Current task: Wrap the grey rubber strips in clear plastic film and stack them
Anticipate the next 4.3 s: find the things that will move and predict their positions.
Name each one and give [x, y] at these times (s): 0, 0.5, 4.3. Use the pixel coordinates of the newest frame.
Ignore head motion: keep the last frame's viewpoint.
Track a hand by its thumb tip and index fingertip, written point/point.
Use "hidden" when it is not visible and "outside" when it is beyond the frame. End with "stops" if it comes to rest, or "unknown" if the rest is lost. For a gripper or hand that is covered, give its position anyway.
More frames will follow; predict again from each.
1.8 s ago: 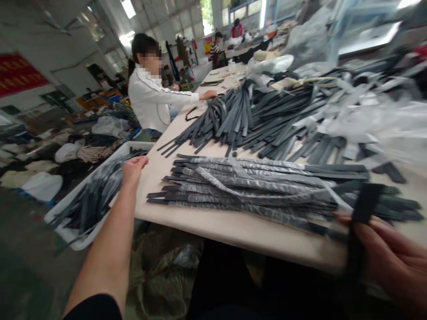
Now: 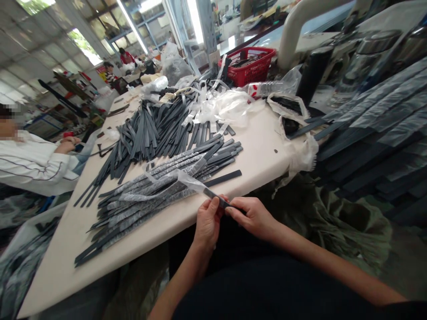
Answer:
grey rubber strip: [225, 204] [224, 212] [218, 244]
clear plastic sleeve: [187, 180] [185, 184] [183, 209]
left hand: [217, 197]/[219, 198] [225, 215]/[231, 212] [178, 216]/[181, 204]
right hand: [228, 210]/[231, 218] [229, 224]/[235, 235] [224, 195]/[223, 194]

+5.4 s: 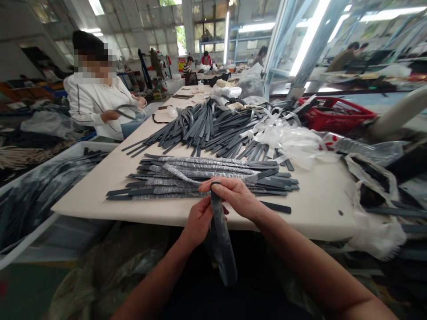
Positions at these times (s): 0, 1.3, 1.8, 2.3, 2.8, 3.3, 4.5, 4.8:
grey rubber strip: [227, 267] [206, 206] [205, 162] [207, 162] hidden hidden hidden hidden
clear plastic sleeve: [223, 253] [206, 206] [205, 162] [207, 162] hidden hidden hidden hidden
grey rubber strip: hidden hidden hidden hidden [314, 214] [327, 244] [358, 259] [318, 215]
clear plastic sleeve: hidden hidden hidden hidden hidden hidden [301, 167] [305, 208]
left hand: [218, 200]/[225, 204] [145, 173]/[151, 174] unknown
right hand: [212, 184]/[203, 192] [328, 162]/[323, 163] [296, 165]/[292, 168] [286, 162]/[289, 161] [321, 231]/[333, 236] [339, 319]/[323, 302] [359, 240]/[322, 237] [309, 209]/[296, 221]

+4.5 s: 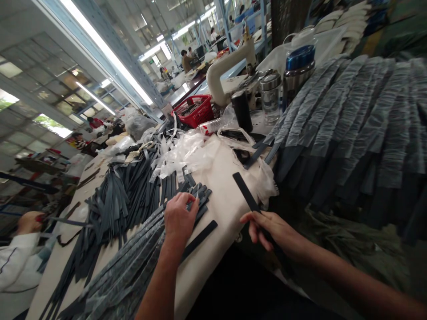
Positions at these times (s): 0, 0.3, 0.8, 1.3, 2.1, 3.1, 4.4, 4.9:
grey rubber strip: [262, 222] [224, 212] [233, 215] [270, 243] [267, 257] [281, 266] [292, 270] [291, 274]
clear plastic sleeve: [187, 185] [213, 218] [229, 235] [220, 213] [229, 216] [253, 225] [253, 220] [253, 224]
left hand: [194, 198]/[193, 203] [216, 238]/[218, 247] [236, 245]/[238, 239] [235, 222]/[235, 226] [254, 237]/[252, 236] [293, 279]/[300, 276] [316, 308]/[321, 302] [325, 317]/[327, 311]
right hand: [249, 210]/[241, 223] [212, 219]/[219, 232] [224, 224]/[227, 227] [263, 250]/[273, 279] [257, 265]/[271, 303] [304, 298]/[300, 307] [326, 315]/[316, 312] unknown

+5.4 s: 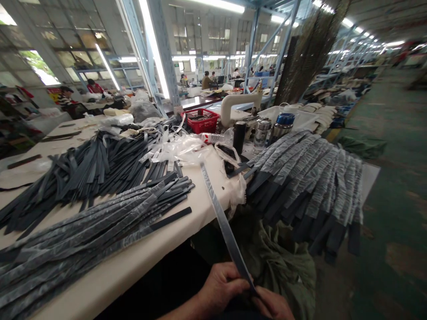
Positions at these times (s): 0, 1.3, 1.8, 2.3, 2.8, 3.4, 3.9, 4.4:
grey rubber strip: [240, 265] [210, 268] [181, 312] [181, 299] [188, 286] [110, 225] [99, 215] [99, 215]
clear plastic sleeve: [222, 222] [206, 259] [181, 312] [181, 299] [188, 286] [110, 225] [99, 215] [99, 215]
left hand: [253, 284]/[255, 287] [187, 189]/[193, 187] [183, 260]/[193, 255] [179, 239]/[189, 221] [190, 252]/[196, 263] outside unknown
right hand: [254, 298]/[247, 298] [243, 267]/[236, 283] [226, 187]/[214, 192] [195, 197]/[184, 198] [190, 206]/[183, 211] [196, 164]/[197, 164] [188, 163]/[184, 161] [185, 156]/[188, 155]

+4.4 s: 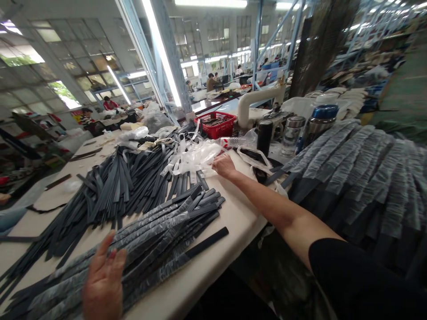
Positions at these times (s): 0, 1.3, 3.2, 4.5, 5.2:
grey rubber strip: hidden hidden [178, 196] [156, 259] [149, 229]
clear plastic sleeve: hidden [217, 180] hidden [96, 274] [46, 297]
bunch of clear plastic sleeves: [204, 158] [227, 169] [208, 161] stops
right hand: [207, 166]/[209, 164] [229, 143]/[228, 143] [203, 184]/[204, 185] [149, 264]/[136, 257] [146, 229]/[149, 230]

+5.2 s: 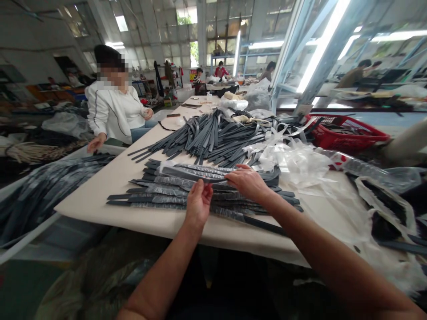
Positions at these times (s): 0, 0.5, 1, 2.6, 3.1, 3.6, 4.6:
grey rubber strip: [230, 180] [254, 220] [232, 250] [248, 260] [234, 244] [218, 268] [233, 290]
clear plastic sleeve: [179, 171] [182, 174] [200, 199] [211, 207] [215, 214] [211, 255] [233, 290]
left hand: [203, 180]/[203, 182] [197, 183]/[198, 184] [228, 242]/[232, 243] [252, 261]/[254, 260] [257, 280]/[261, 279] [172, 175]/[179, 172] [253, 254]/[256, 264]
right hand: [229, 179]/[229, 181] [276, 238]/[271, 234] [241, 270]/[237, 283] unknown

